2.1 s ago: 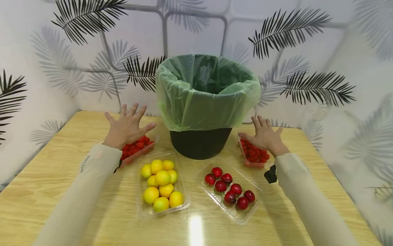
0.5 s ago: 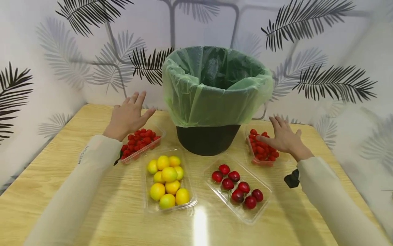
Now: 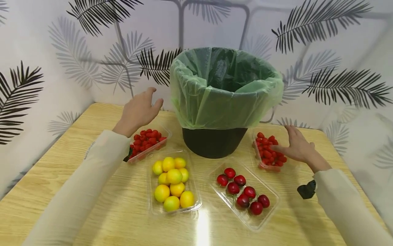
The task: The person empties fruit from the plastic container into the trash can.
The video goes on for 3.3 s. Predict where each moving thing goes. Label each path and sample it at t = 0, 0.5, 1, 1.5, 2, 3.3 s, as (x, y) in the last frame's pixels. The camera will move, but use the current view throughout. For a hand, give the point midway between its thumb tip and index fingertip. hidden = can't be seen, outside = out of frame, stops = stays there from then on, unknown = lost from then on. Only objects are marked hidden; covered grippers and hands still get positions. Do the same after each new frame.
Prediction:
clear plastic strawberry container: (270, 151) (270, 151) (270, 151) (270, 151) (270, 151) (275, 162)
left hand: (162, 97) (168, 82) (178, 65) (184, 71) (184, 72) (186, 75)
right hand: (273, 134) (275, 138) (278, 141) (278, 145) (277, 148) (282, 163)

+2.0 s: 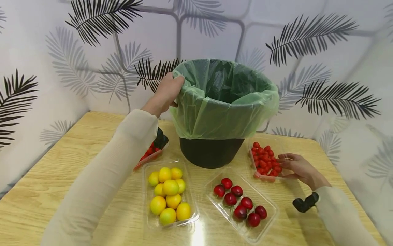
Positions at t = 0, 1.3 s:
clear plastic strawberry container: (266, 161) (271, 171)
right hand: (273, 157) (278, 171)

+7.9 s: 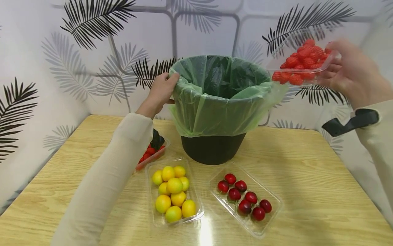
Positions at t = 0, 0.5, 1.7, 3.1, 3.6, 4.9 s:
clear plastic strawberry container: (303, 62) (284, 52) (262, 61) (252, 57) (248, 62) (264, 47)

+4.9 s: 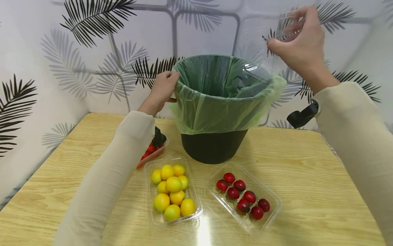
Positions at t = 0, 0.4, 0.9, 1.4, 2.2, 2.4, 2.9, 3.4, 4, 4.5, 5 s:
clear plastic strawberry container: (264, 46) (284, 43) (308, 47) (325, 61) (321, 83) (318, 89) (309, 103) (300, 114) (290, 129) (286, 139) (282, 150)
right hand: (273, 37) (292, 35) (321, 38) (332, 52) (327, 78) (324, 85) (315, 100) (307, 112) (296, 126) (289, 135) (285, 142)

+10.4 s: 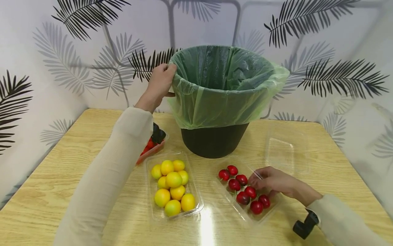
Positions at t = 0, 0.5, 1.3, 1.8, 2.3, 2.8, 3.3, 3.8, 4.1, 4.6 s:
clear plastic cherry container: (244, 190) (244, 186) (245, 188) (249, 191) (263, 184) (275, 177) (286, 163) (297, 143) (300, 130) (308, 112)
right hand: (248, 180) (250, 178) (252, 180) (249, 175) (263, 168) (275, 165) (288, 155) (305, 135) (307, 123) (313, 105)

